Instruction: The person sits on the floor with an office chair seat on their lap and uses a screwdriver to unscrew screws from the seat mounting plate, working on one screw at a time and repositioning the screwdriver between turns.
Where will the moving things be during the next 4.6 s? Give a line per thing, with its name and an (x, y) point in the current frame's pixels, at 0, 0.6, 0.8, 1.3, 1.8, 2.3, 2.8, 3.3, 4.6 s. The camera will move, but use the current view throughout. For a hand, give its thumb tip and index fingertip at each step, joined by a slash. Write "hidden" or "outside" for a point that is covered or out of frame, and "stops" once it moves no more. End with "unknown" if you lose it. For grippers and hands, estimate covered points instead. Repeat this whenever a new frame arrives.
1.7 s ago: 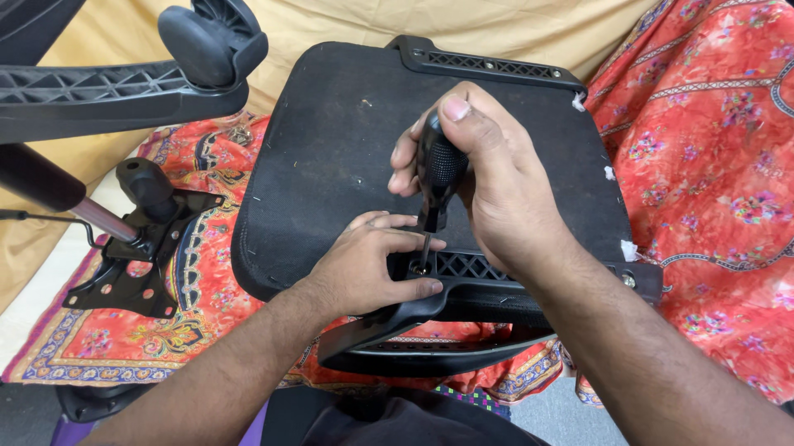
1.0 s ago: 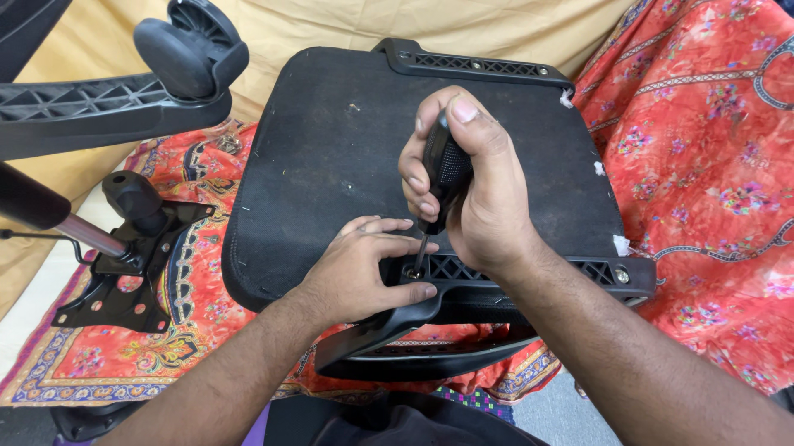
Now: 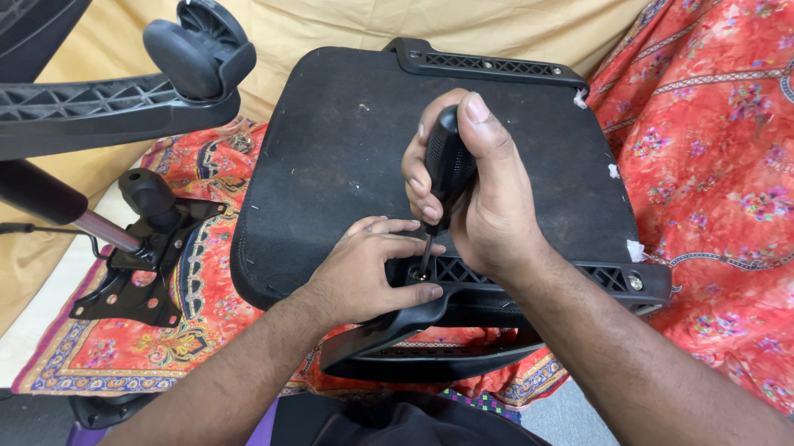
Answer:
black-handled screwdriver: (444, 181) (448, 186) (449, 180) (438, 186) (428, 192) (451, 194) (462, 195) (454, 198) (455, 185)
left hand: (435, 298)/(437, 252) (437, 295)/(436, 255) (437, 296)/(437, 255) (434, 290)/(434, 254) (438, 294)/(441, 258) (438, 281)/(437, 253) (440, 276)/(437, 248) (444, 275)/(437, 248) (450, 294)/(443, 251)
right hand: (482, 96)/(426, 135) (483, 102)/(433, 139) (493, 93)/(434, 141) (466, 91)/(423, 143) (433, 114)/(394, 151) (481, 110)/(439, 140) (497, 112)/(441, 157) (474, 112)/(440, 151) (492, 109)/(438, 131)

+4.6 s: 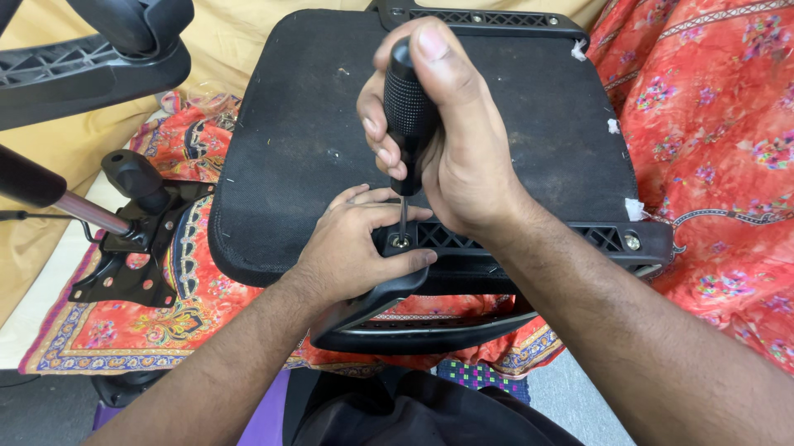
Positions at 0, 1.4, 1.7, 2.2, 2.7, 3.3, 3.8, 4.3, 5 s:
black-handled screwdriver: (408, 131) (405, 142) (402, 137) (407, 128) (390, 121) (409, 131) (408, 135) (429, 125) (423, 125)
right hand: (436, 29)/(388, 70) (434, 42)/(381, 91) (424, 35)/(395, 82) (437, 37)/(392, 93) (419, 28)/(379, 71) (437, 25)/(391, 90) (436, 23)/(385, 82) (478, 11)/(403, 103) (495, 35)/(410, 103)

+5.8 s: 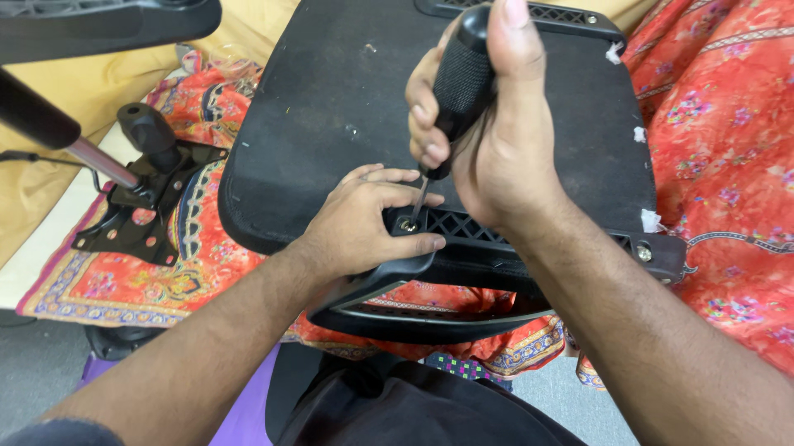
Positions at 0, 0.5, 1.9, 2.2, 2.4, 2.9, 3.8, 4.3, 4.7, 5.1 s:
black-handled screwdriver: (455, 105) (467, 98) (438, 108) (439, 110) (439, 109) (426, 103) (426, 108) (436, 108) stops
right hand: outside/(441, 67) outside/(457, 56) (488, 22)/(424, 66) (484, 18)/(421, 90) (482, 17)/(422, 83) outside/(410, 54) outside/(412, 63) outside/(417, 67) outside/(417, 61) outside/(416, 62)

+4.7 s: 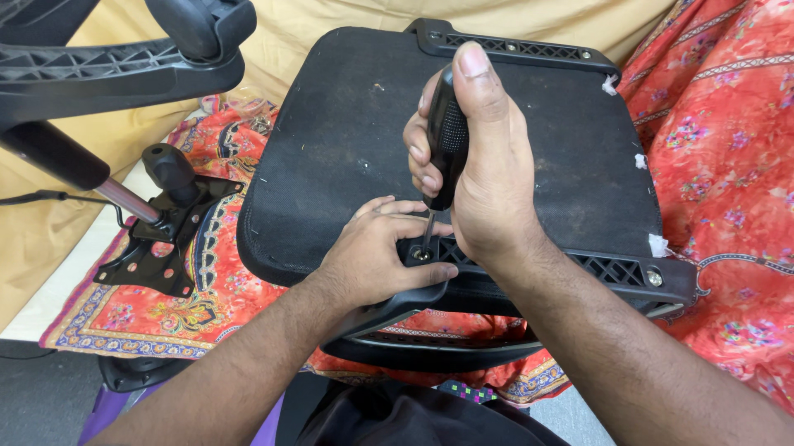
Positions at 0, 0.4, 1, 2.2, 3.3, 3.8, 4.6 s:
black-handled screwdriver: (445, 151) (445, 149) (444, 152) (423, 160) (441, 151) (447, 148) (434, 151)
right hand: (486, 40)/(426, 109) (483, 46)/(425, 110) (473, 68)/(421, 126) (442, 71)/(412, 113) (482, 59)/(425, 106) (492, 59)/(429, 111) (461, 72)/(414, 121)

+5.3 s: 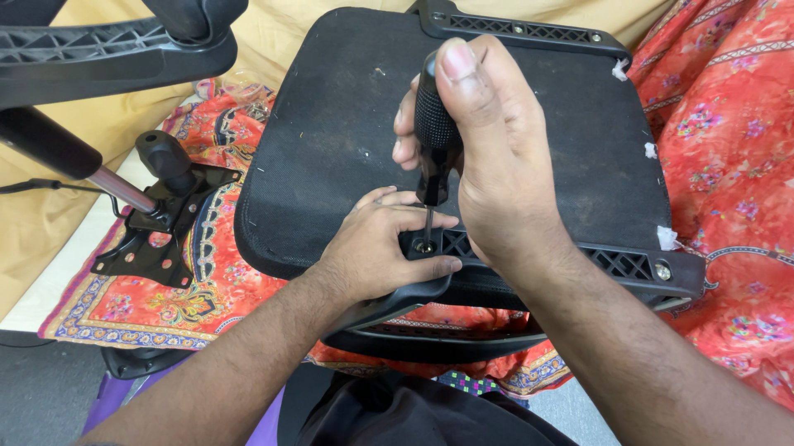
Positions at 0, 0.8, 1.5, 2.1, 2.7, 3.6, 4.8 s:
black-handled screwdriver: (435, 141) (437, 159) (450, 153) (463, 138) (484, 124) (471, 115) (451, 122)
left hand: (452, 272)/(450, 226) (452, 273)/(448, 227) (452, 272)/(449, 225) (445, 254)/(444, 229) (430, 249)/(435, 235) (458, 181)/(455, 163) (442, 257)/(436, 241)
right hand: (469, 51)/(430, 100) (470, 74)/(430, 123) (503, 84)/(441, 111) (521, 68)/(469, 85) (556, 51)/(511, 29) (489, 66)/(493, 18) (429, 106)/outside

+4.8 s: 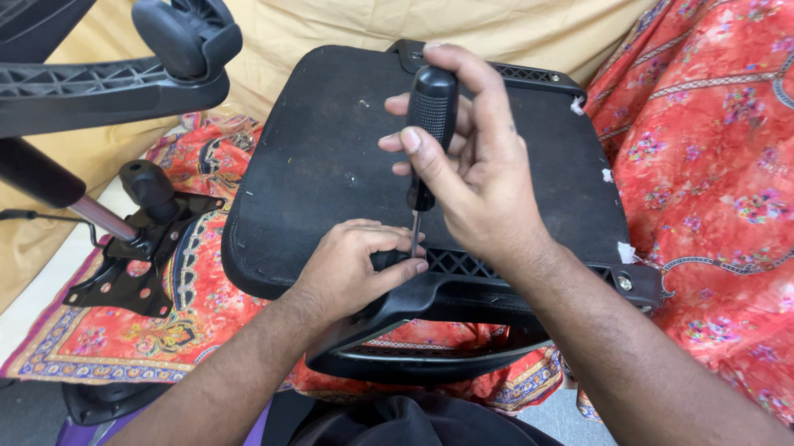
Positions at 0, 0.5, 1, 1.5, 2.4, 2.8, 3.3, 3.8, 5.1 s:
black-handled screwdriver: (427, 146) (433, 147) (425, 147) (433, 171) (441, 162) (440, 157) (438, 154) (435, 156) (422, 157)
left hand: (423, 270)/(417, 255) (424, 271)/(414, 257) (423, 271)/(412, 257) (423, 272)/(412, 260) (427, 272)/(410, 259) (426, 270)/(409, 260) (428, 272)/(409, 259) (428, 270)/(408, 256) (425, 272)/(403, 264)
right hand: (407, 133)/(438, 45) (409, 141)/(439, 56) (397, 147)/(418, 91) (454, 96)/(418, 125) (465, 79)/(424, 122) (463, 65)/(435, 110) (462, 66)/(414, 113) (463, 80)/(422, 122) (453, 89)/(414, 126)

